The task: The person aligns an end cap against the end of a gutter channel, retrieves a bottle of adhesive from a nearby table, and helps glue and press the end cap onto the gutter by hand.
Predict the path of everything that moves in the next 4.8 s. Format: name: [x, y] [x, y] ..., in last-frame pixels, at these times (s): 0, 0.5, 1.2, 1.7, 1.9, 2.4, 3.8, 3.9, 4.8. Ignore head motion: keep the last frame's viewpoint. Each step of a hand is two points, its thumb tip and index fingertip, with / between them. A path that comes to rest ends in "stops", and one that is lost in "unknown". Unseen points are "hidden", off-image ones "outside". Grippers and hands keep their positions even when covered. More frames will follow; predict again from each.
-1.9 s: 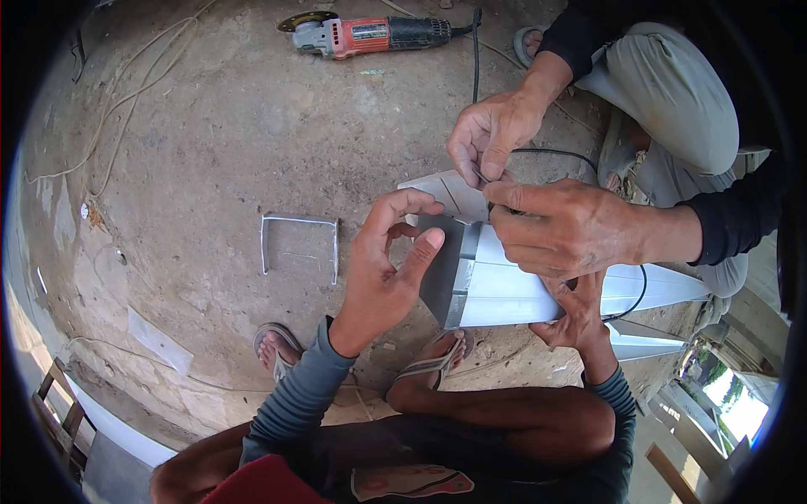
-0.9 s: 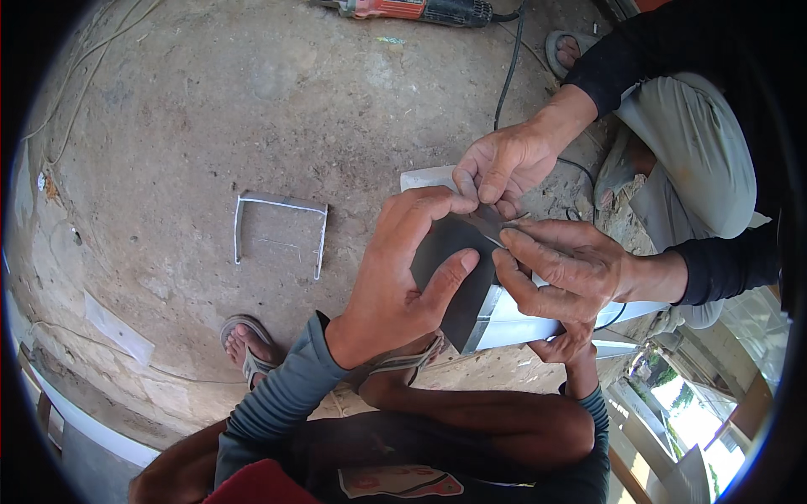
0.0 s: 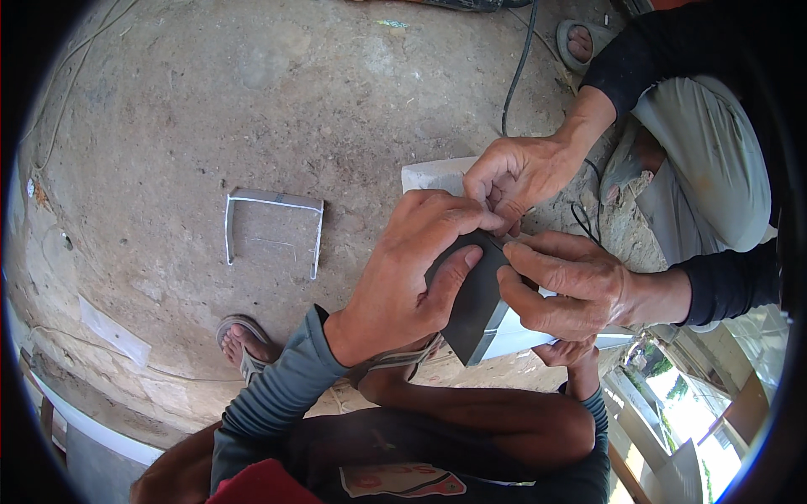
white gutter channel: [523, 338] [636, 277] [635, 274] [635, 282] [636, 284] [606, 326] [606, 310] [609, 311] [577, 323]
dark gray gutter end cap: [470, 297] [472, 306] [463, 309] [454, 305] [455, 305] [452, 298] [453, 274] [456, 279] [458, 291]
left hand: [479, 254]/[492, 226] [479, 252]/[509, 243] [480, 257]/[502, 253] [469, 266]/[487, 255] [467, 270]/[484, 254] [461, 269]/[483, 240] [441, 328]/[487, 202] [444, 332]/[492, 207] [444, 331]/[497, 233]
right hand: [527, 259]/[516, 272] [534, 246]/[520, 272] [532, 247]/[524, 279] [534, 278]/[520, 285] [531, 276]/[517, 278] [523, 332]/[538, 302] [525, 323]/[566, 263] [529, 326]/[568, 270] [540, 335]/[565, 298]

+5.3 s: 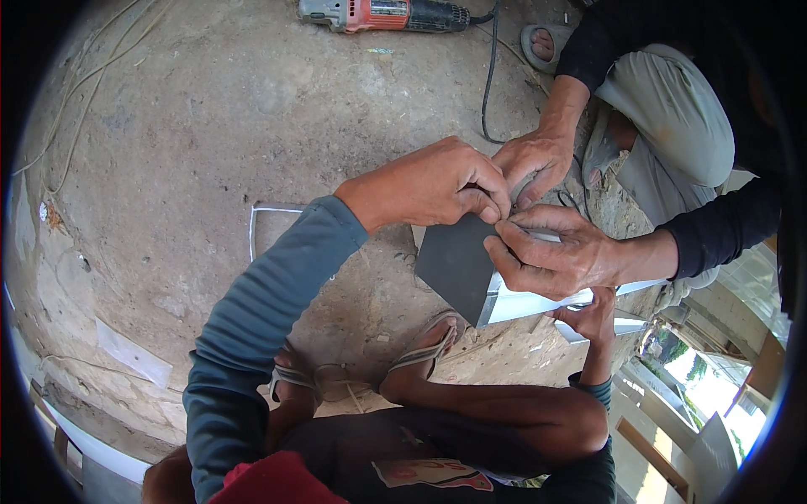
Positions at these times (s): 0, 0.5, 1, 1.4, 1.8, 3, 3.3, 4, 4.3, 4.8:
white gutter channel: [577, 297] [576, 305] [573, 308] [576, 306] [571, 298] [609, 280] stops
left hand: [478, 212]/[497, 214] [475, 210]/[498, 215] [477, 210]/[499, 217] [478, 221]/[495, 221] [476, 219]/[486, 223] [460, 205]/[479, 205] [443, 283]/[464, 195] [442, 300]/[467, 190] [447, 302]/[477, 197] [449, 301]/[479, 193]
right hand: [546, 310]/[566, 274] [549, 315]/[567, 279] [547, 319]/[564, 277] [546, 318]/[563, 277] [541, 317]/[560, 274] [535, 311]/[561, 239] [530, 312]/[557, 237] [531, 308]/[558, 236] [536, 305]/[564, 237] [536, 311]/[567, 238]

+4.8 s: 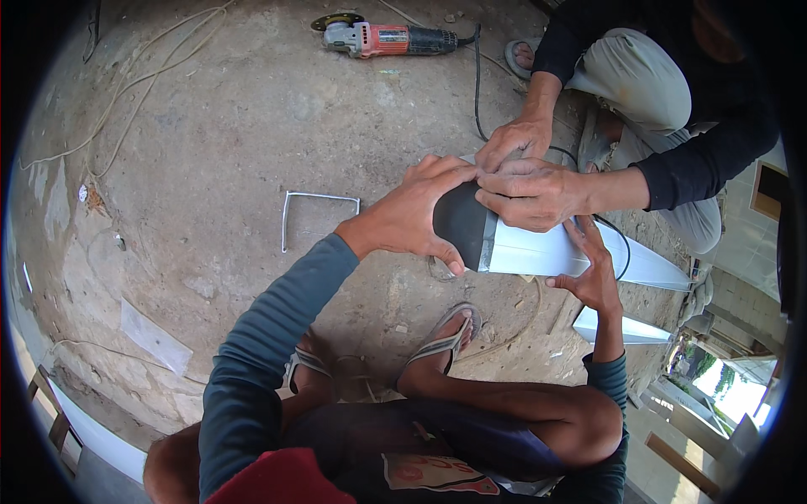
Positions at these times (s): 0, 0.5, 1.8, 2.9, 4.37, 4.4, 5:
left hand: [456, 269]/[473, 173] [471, 185]/[486, 186] [486, 194]/[481, 189] [441, 289]/[471, 194] [472, 192]/[471, 168] [471, 190]/[469, 167] [474, 203]/[466, 156]
right hand: [543, 290]/[563, 216] [547, 293]/[567, 234] [545, 302]/[554, 243] [538, 296]/[551, 236] [544, 292]/[558, 238] [543, 292]/[558, 238] [537, 284]/[548, 227]

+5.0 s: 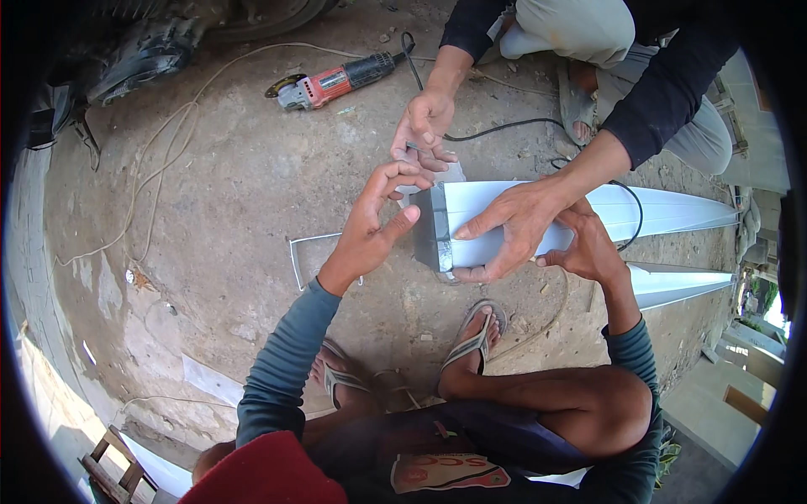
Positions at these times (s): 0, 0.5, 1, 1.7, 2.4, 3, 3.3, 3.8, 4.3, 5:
white gutter channel: [608, 212] [605, 213] [595, 208] [603, 211] [591, 204] [575, 209] [579, 218] [597, 209] [581, 208] [612, 211]
dark gray gutter end cap: [431, 228] [442, 233] [437, 227] [430, 218] [434, 221] [419, 199] [418, 205] [421, 215] [429, 223] [421, 222]
left hand: [426, 211]/[415, 168] [433, 263]/[406, 159] [418, 265]/[410, 189] [413, 257]/[402, 176] [422, 261]/[411, 179] [417, 252]/[387, 154] [414, 254]/[396, 149] [416, 260]/[411, 164] [427, 271]/[407, 172] [307, 271]/[321, 214]
right hand: [541, 266]/[538, 205] [541, 262]/[530, 191] [534, 255]/[528, 199] [529, 250]/[522, 192] [538, 248]/[528, 188] [530, 221]/[513, 148] [529, 226]/[520, 158] [534, 253]/[527, 183] [535, 263]/[535, 190] [563, 280]/[551, 206]

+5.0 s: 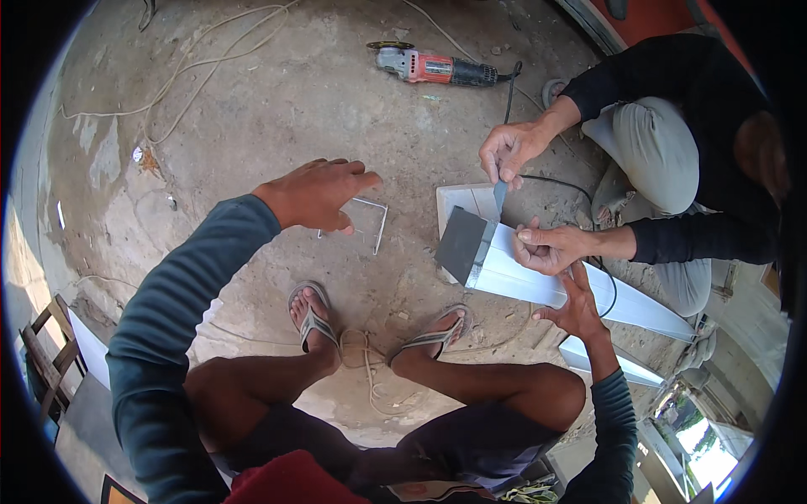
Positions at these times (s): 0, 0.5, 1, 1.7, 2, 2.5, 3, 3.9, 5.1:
left hand: [343, 229]/[376, 184] [269, 484]/[262, 467] [219, 475]/[228, 453] [34, 332]/[44, 331] unknown
right hand: [534, 321]/[553, 263] [525, 389]/[547, 335] [343, 405]/[381, 353] unknown

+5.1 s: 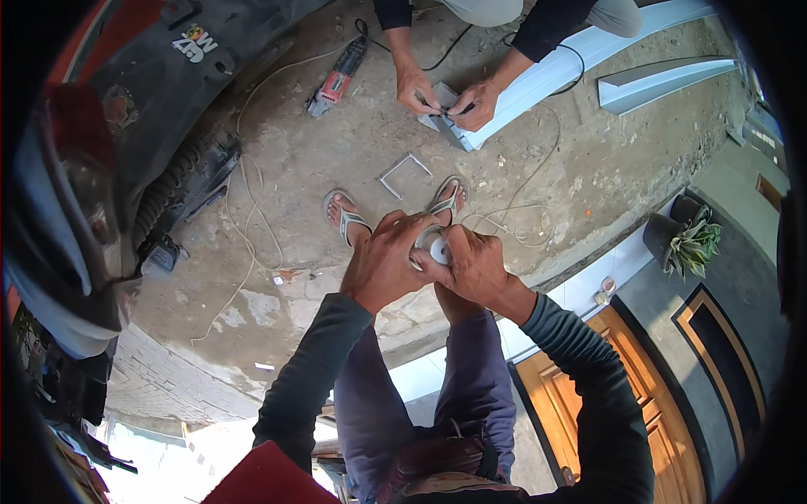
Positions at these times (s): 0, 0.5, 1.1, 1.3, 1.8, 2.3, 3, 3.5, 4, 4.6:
metal adhesive can: [431, 244] [436, 195] [439, 155] [445, 162] [436, 164] [440, 164] [437, 165] [430, 146] [427, 140] [430, 131]
white lid with applicator brush: [441, 251] [443, 198] [443, 155] [449, 163] [437, 166] [441, 163] [442, 166] [450, 150] [450, 151] [471, 141]
left hand: [428, 264]/[436, 216] [443, 204]/[451, 173] [446, 171]/[453, 141] [449, 178]/[458, 143] [439, 183]/[448, 151] [443, 179]/[454, 147] [438, 181]/[453, 150] [435, 160]/[444, 131] [432, 152]/[438, 123] [438, 144]/[439, 113]
right hand: [415, 262]/[446, 240] [451, 201]/[444, 187] [449, 172]/[458, 148] [454, 176]/[465, 156] [450, 184]/[446, 161] [449, 179]/[450, 155] [457, 184]/[440, 166] [462, 165]/[449, 147] [459, 164]/[452, 143] [474, 150]/[481, 127]

